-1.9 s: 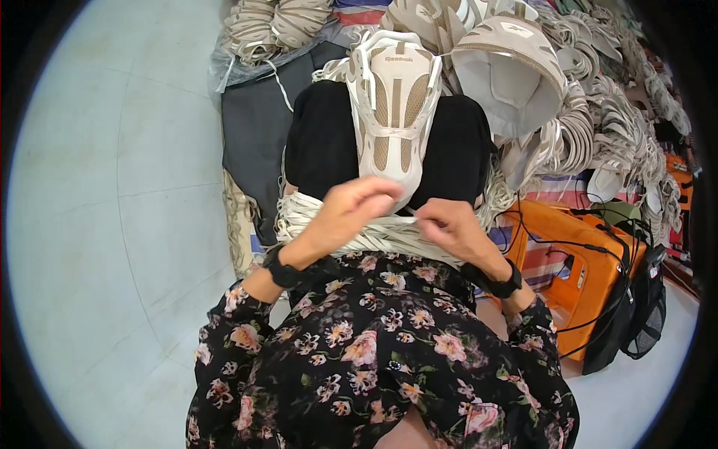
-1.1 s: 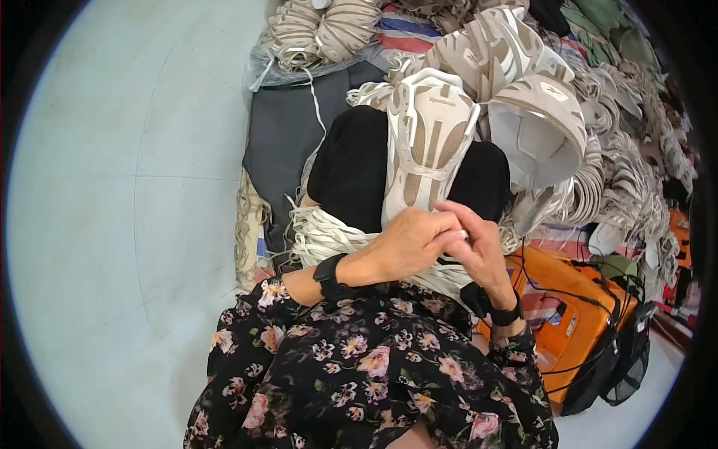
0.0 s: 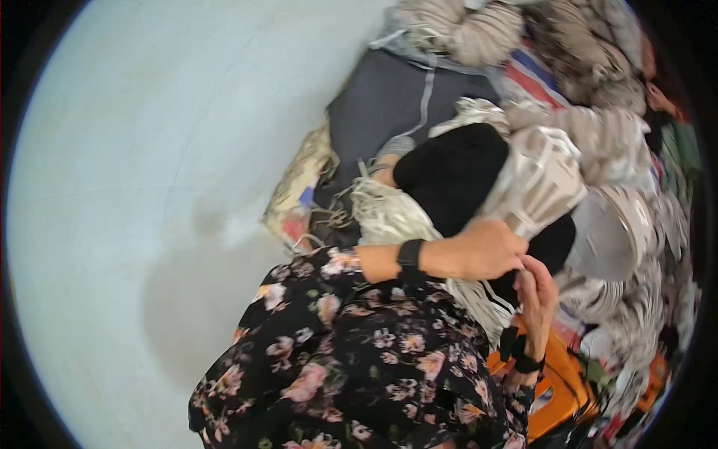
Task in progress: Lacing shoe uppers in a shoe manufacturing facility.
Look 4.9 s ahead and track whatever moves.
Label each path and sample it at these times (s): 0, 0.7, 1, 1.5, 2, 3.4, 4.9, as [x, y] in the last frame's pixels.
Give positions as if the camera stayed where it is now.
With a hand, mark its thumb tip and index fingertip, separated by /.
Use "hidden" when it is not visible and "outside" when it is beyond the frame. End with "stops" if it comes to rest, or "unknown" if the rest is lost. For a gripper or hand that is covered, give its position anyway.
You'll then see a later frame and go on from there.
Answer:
beige and white Reebok shoe upper: [536, 189] [518, 206] [519, 205] [520, 207] [513, 208] [516, 200] [515, 200]
flat white shoelace: [519, 273] [528, 233] [550, 232] [569, 237] [519, 166] [509, 216] [507, 217]
left hand: [516, 262]/[511, 256] [519, 177]/[518, 145] [533, 158]/[529, 127] [516, 153]/[522, 147] [516, 156]/[515, 150] [505, 202]/[497, 194] [502, 209]/[495, 205]
right hand: [524, 267]/[520, 255] [532, 238]/[530, 233] [566, 188]/[566, 186] [569, 199]/[563, 197] [524, 180]/[529, 175] [525, 220]/[527, 221] [515, 227]/[517, 229]

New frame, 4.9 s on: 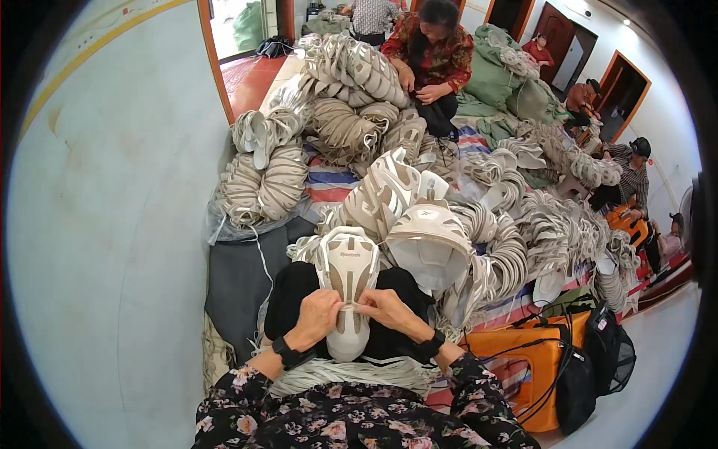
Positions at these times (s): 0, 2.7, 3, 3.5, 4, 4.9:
flat white shoelace: [349, 305] [347, 294] [352, 308] [371, 302] [362, 306] [358, 313]

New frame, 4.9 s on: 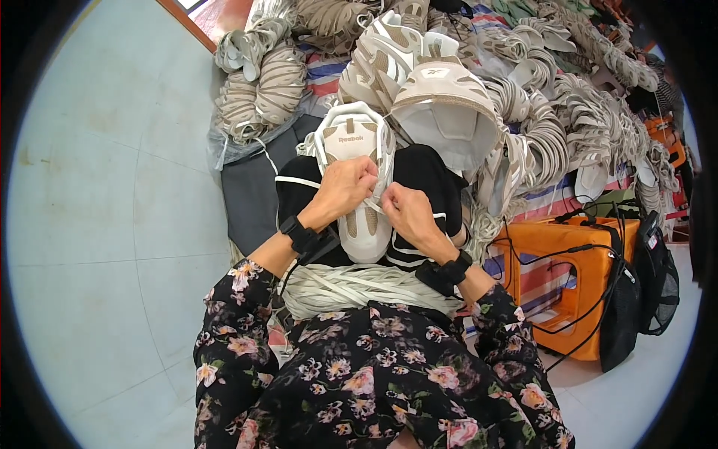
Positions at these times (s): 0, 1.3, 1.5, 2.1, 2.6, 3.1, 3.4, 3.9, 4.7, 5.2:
flat white shoelace: [374, 204] [377, 201] [378, 205] [386, 208] [356, 201] [354, 209] [352, 209] [353, 208] [345, 211] [344, 211]
left hand: [371, 179]/[371, 176] [371, 190]/[372, 185] [372, 190]/[371, 185] [363, 182]/[362, 174] [313, 169]/[316, 159] [344, 202]/[347, 208] [344, 203]/[346, 211] [345, 198]/[340, 204] [342, 208]/[345, 183] [348, 204]/[336, 194]
right hand: [385, 199]/[388, 201] [383, 196]/[385, 183] [383, 197]/[389, 183] [388, 195]/[392, 180] [379, 186]/[378, 178] [362, 194]/[358, 195] [363, 201]/[354, 198] [367, 210]/[351, 197] [355, 198]/[356, 197] [356, 196]/[352, 192]

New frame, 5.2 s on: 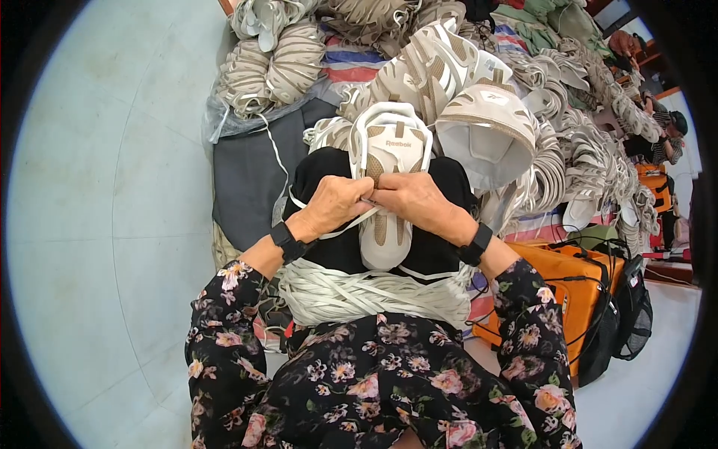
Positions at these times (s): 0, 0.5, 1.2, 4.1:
flat white shoelace: [368, 213] [392, 207] [387, 208] [429, 187]
left hand: [372, 207]/[363, 195] [394, 151]/[389, 148] [374, 104]/[384, 107] [394, 217]/[388, 201]
right hand: [384, 200]/[380, 195] [419, 144]/[423, 121] [401, 109]/[399, 116] unknown

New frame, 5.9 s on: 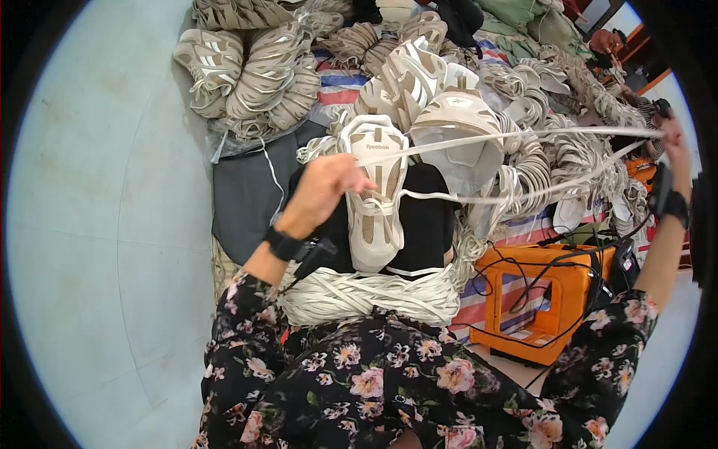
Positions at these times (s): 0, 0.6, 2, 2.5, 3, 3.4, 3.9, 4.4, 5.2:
flat white shoelace: [449, 168] [361, 198] [378, 196] [367, 200] [362, 202] [371, 201] [386, 218] [369, 200] [361, 206]
left hand: [356, 165]/[352, 186] [194, 183]/[211, 186] [181, 230]/[181, 234] unknown
right hand: [661, 117]/[655, 112] [383, 232]/[397, 222] [563, 167]/[568, 173] unknown

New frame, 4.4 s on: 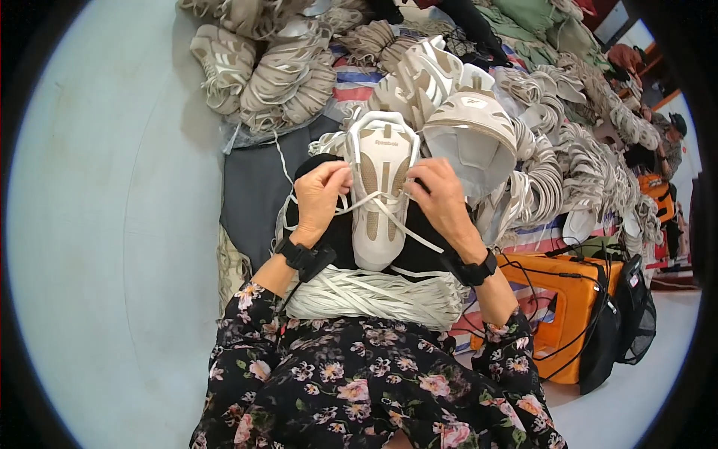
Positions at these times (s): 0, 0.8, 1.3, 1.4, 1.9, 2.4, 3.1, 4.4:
flat white shoelace: [377, 198] [369, 203] [361, 223] [361, 221] [363, 218] [383, 202] [388, 214] [384, 195]
left hand: [352, 173]/[356, 172] [360, 196]/[358, 200] [361, 203]/[359, 183] [363, 205]/[362, 184] [355, 201]/[354, 187] [357, 210]/[359, 200] [396, 193]/[399, 187] [347, 182]/[349, 165]
right hand: [409, 187]/[411, 176] [379, 203]/[371, 193] [370, 197]/[370, 191] [373, 203]/[372, 196] [374, 196]/[368, 189] [553, 151]/[555, 152] [411, 200]/[409, 179] [449, 212]/[448, 177]

